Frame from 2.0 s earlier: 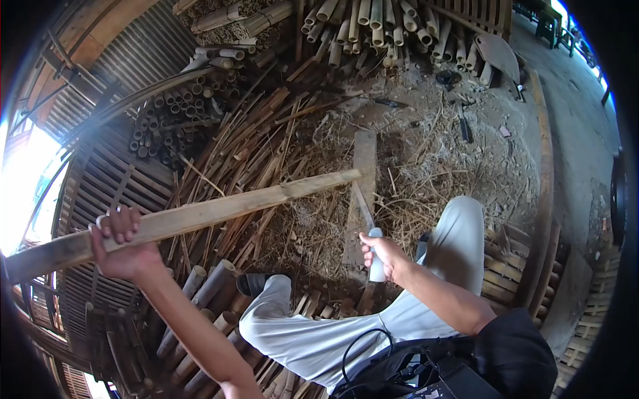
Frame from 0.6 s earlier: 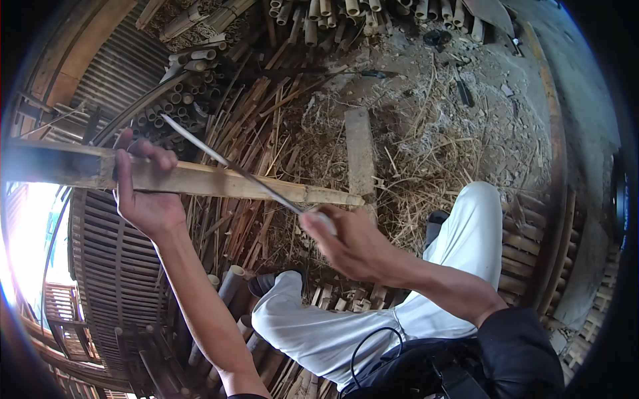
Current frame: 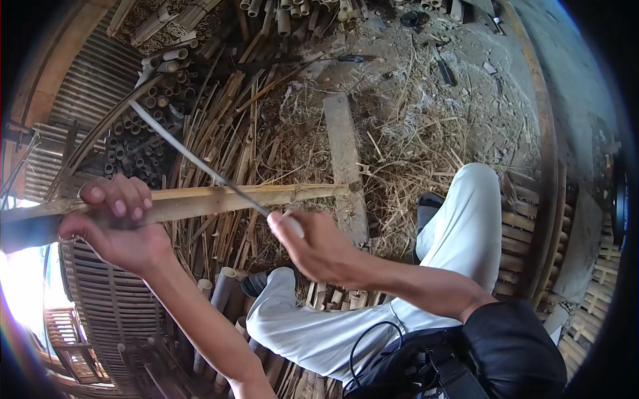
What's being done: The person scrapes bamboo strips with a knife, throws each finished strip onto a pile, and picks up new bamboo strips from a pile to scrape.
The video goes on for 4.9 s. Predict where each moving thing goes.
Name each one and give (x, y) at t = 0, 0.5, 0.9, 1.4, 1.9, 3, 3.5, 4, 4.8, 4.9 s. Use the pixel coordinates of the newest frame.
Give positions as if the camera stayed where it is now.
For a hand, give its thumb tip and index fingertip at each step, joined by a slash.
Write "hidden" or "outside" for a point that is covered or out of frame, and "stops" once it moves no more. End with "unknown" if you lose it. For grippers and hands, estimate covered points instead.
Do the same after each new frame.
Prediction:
long flat bamboo strip: (195, 202) (196, 212) (203, 227) (196, 223) (214, 194) (219, 221) (224, 232) (210, 245) (220, 248) (221, 252)
long knife with white handle: (228, 184) (229, 192) (312, 200) (323, 205) (287, 195) (278, 210) (267, 216) (277, 223) (292, 229) (340, 218)
left hand: (59, 238)/(101, 195) (72, 258)/(105, 216) (82, 281)/(109, 249) (72, 239)/(101, 227) (85, 194)/(103, 196) (102, 234)/(104, 240) (107, 254)/(107, 256) (110, 269)/(107, 267) (118, 283)/(111, 276) (125, 290)/(115, 282)
right hand: (275, 212)/(287, 249) (275, 216)/(290, 248) (328, 213)/(341, 238) (328, 219)/(336, 242) (318, 236)/(336, 239) (321, 248)/(326, 252) (314, 254)/(319, 264) (322, 261)/(327, 267) (323, 258)/(326, 265) (345, 240)/(350, 242)

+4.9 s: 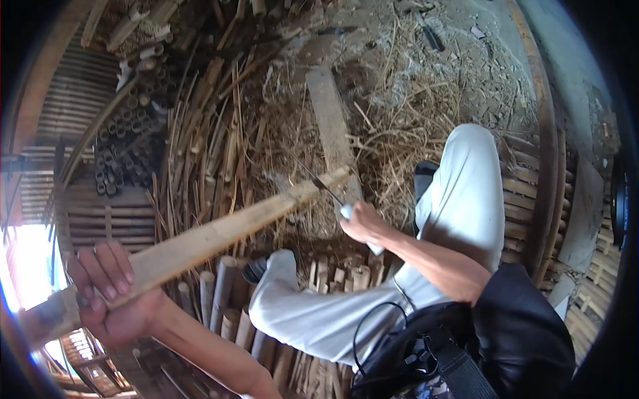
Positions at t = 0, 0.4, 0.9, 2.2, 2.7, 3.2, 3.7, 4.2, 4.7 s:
long flat bamboo strip: (188, 247) (194, 232) (200, 229) (196, 250) (199, 240) (199, 245) (198, 251) (197, 255) (208, 251)
long knife with white handle: (332, 195) (309, 191) (262, 190) (268, 204) (267, 204) (227, 229) (218, 232) (285, 206) (248, 215)
left hand: (93, 300)/(87, 292) (88, 282)/(86, 281) (85, 271)/(86, 273) (100, 302)/(99, 300) (94, 299)/(94, 296) (105, 301)/(105, 303) (110, 308)/(109, 308) (111, 312)/(108, 309) (114, 314)/(110, 309)
right hand: (339, 217)/(345, 219) (331, 220)/(336, 222) (308, 221)/(313, 228) (312, 234)/(316, 238) (316, 245)/(321, 250) (288, 256)/(298, 258) (290, 256)/(293, 260) (324, 234)/(328, 238) (306, 246)/(314, 249)

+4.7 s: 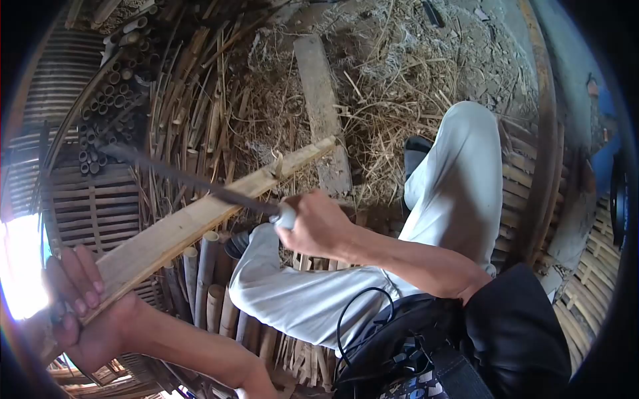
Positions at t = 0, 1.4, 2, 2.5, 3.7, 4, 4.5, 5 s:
long flat bamboo strip: (170, 234) (168, 230) (168, 222) (179, 223) (104, 180) (87, 146) (79, 139) (101, 133)
long knife with white handle: (220, 191) (206, 207) (275, 173) (249, 178) (247, 146) (298, 152) (295, 144) (296, 141)
left hand: (78, 311)/(76, 306) (68, 309)/(68, 302) (55, 296)/(60, 298) (55, 300)/(60, 297) (15, 173)/(19, 195) unknown
right hand: (283, 224)/(293, 228) (282, 230)/(292, 230) (317, 206)/(327, 212) (303, 220)/(305, 217) (284, 209)/(311, 206) (323, 173)/(357, 204) (306, 167)/(332, 183) (312, 185)/(335, 191)

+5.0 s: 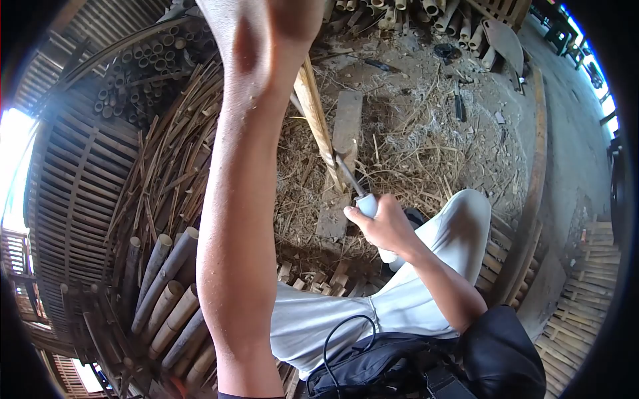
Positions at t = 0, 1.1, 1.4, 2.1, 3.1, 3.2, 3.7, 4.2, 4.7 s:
long flat bamboo strip: (305, 82) (306, 87) (308, 86) (257, 75) (238, 141) (225, 147) (254, 89) (244, 96) (251, 78)
long knife with white handle: (349, 176) (350, 177) (354, 199) (341, 188) (355, 214) (356, 205) (356, 185) (354, 186) (348, 148)
left hand: outside outside outside outside (115, 76)/(109, 76) (98, 98)/(93, 96) (169, 22)/(156, 24) (157, 34)/(146, 33) (173, 3)/(167, 10)
right hand: (351, 213)/(364, 225) (356, 209)/(362, 217) (358, 220)/(366, 223) (354, 212)/(357, 218) (363, 237)/(366, 241) (363, 229)/(367, 236) (358, 210)/(360, 218) (356, 212)/(363, 221) (353, 183)/(357, 190)

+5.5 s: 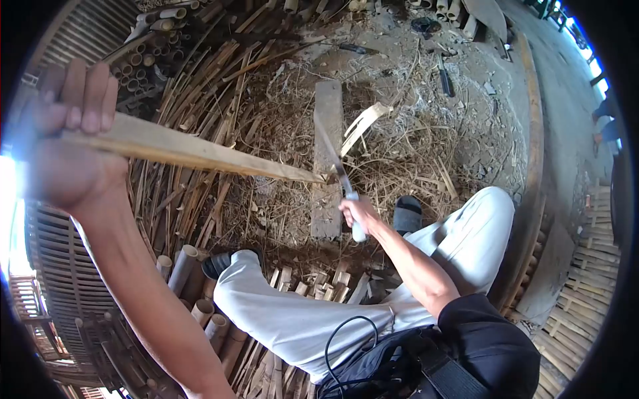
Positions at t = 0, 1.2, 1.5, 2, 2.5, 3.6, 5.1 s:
long flat bamboo strip: (175, 147) (159, 255) (163, 255) (171, 272) (172, 275) (170, 230) (171, 228)
long knife with white handle: (340, 172) (331, 171) (358, 169) (339, 202) (407, 167) (357, 209) (303, 188)
left hand: (59, 110)/(55, 112) (80, 295)/(70, 278) (80, 297)/(69, 275) (78, 309)/(73, 302) (85, 316)/(76, 308) (62, 254)/(57, 256) (70, 287)/(57, 278)
right hand: (342, 207)/(343, 210) (335, 189)/(342, 193) (361, 198)/(368, 205) (348, 225)/(363, 226) (397, 174)/(398, 182) (369, 232)/(377, 234) (322, 220)/(337, 226)

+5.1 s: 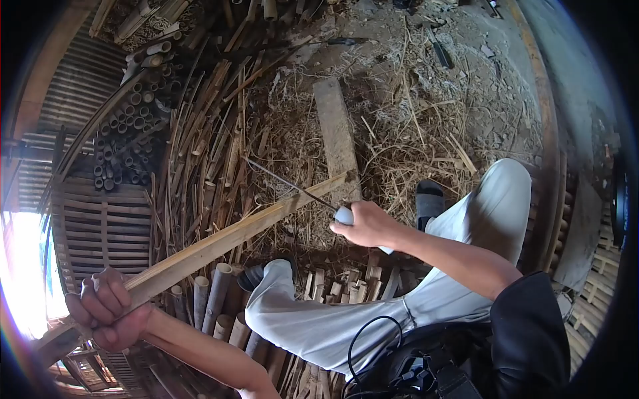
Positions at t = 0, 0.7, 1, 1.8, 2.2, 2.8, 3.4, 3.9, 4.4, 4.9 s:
long flat bamboo strip: (190, 259) (210, 254) (204, 248) (106, 290) (51, 269) outside (424, 71) (170, 219) outside (326, 395)
long knife with white handle: (312, 197) (300, 196) (368, 195) (326, 137) (254, 102) outside (568, 54) (433, 104) (391, 169) (390, 151)
left hand: (109, 323)/(97, 317) (111, 340)/(101, 331) (104, 322)/(91, 312) (84, 284)/(76, 267) (62, 279)/(52, 247) (174, 286)/(165, 262) (281, 257)/(224, 214) (176, 307)/(156, 301) outside (331, 369)/(336, 366)
right hand: (334, 225)/(351, 228) (331, 212)/(346, 238) (375, 199)/(385, 224) (336, 204)/(351, 198) (264, 240)/(289, 187) (260, 34)/(305, 42) unknown

